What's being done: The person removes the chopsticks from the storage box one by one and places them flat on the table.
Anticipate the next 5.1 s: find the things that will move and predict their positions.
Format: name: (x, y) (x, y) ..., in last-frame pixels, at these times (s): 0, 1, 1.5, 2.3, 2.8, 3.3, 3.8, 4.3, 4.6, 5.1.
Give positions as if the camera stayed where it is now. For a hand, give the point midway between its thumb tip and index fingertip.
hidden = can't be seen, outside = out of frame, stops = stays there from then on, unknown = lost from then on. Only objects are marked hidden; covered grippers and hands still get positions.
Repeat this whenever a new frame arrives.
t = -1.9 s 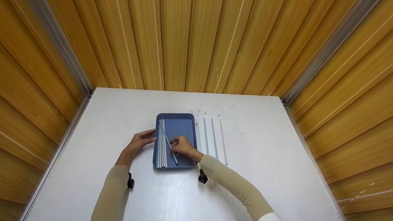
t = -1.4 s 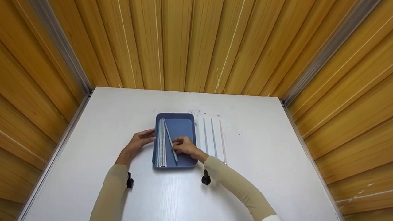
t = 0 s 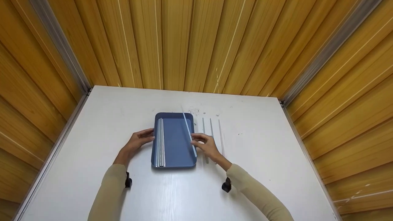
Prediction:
light blue chopstick: (189, 133) (225, 132) (230, 137) (230, 141) stops
right hand: (195, 141) (229, 141) (234, 145) (235, 149) (233, 150) (233, 151) (233, 150) (231, 143) (218, 137) (194, 130)

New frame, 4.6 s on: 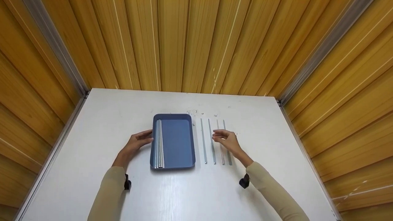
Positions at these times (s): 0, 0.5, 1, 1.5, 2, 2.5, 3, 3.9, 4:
right hand: (216, 137) (192, 130) (177, 139) (168, 149) (166, 150) (167, 151) (171, 151) (173, 148) (173, 149)

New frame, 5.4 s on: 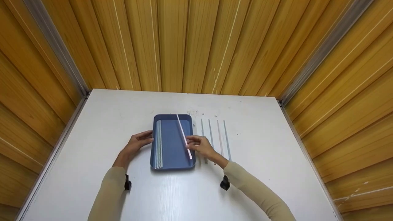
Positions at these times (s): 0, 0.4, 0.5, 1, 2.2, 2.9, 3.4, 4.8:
pink chopstick: (184, 137) (197, 135) (200, 134) (215, 134) (236, 142) stops
right hand: (189, 144) (201, 142) (206, 142) (219, 143) (239, 151) (239, 152) (240, 150) (185, 129)

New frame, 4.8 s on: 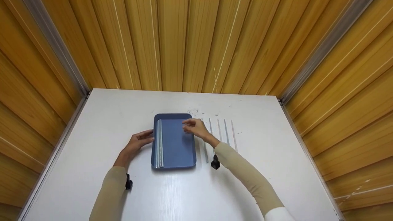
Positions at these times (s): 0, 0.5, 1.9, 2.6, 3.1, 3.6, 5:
pale green chopstick: (162, 143) (162, 143) (163, 143) (167, 141) (169, 140) (171, 139) (185, 135)
right hand: (186, 128) (170, 139) (166, 143) (170, 141) (172, 140) (174, 140) (189, 136)

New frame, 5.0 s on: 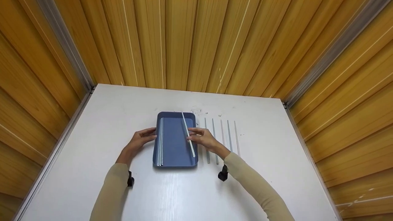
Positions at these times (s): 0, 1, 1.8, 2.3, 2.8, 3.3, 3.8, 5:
pale green chopstick: (188, 134) (224, 134) (245, 142) stops
right hand: (192, 136) (229, 138) (249, 146) (248, 148) (248, 148) (249, 142) (227, 129) (168, 134)

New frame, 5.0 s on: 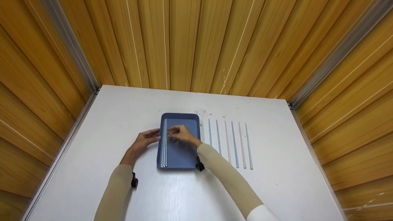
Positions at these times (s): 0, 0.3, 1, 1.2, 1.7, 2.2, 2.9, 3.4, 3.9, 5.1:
lavender chopstick: (166, 143) (166, 143) (168, 143) (169, 143) (169, 143) (172, 141) (176, 140) (179, 136) (187, 134) (217, 136)
right hand: (172, 136) (171, 137) (171, 141) (171, 141) (172, 141) (175, 140) (179, 140) (181, 136) (190, 134) (221, 135)

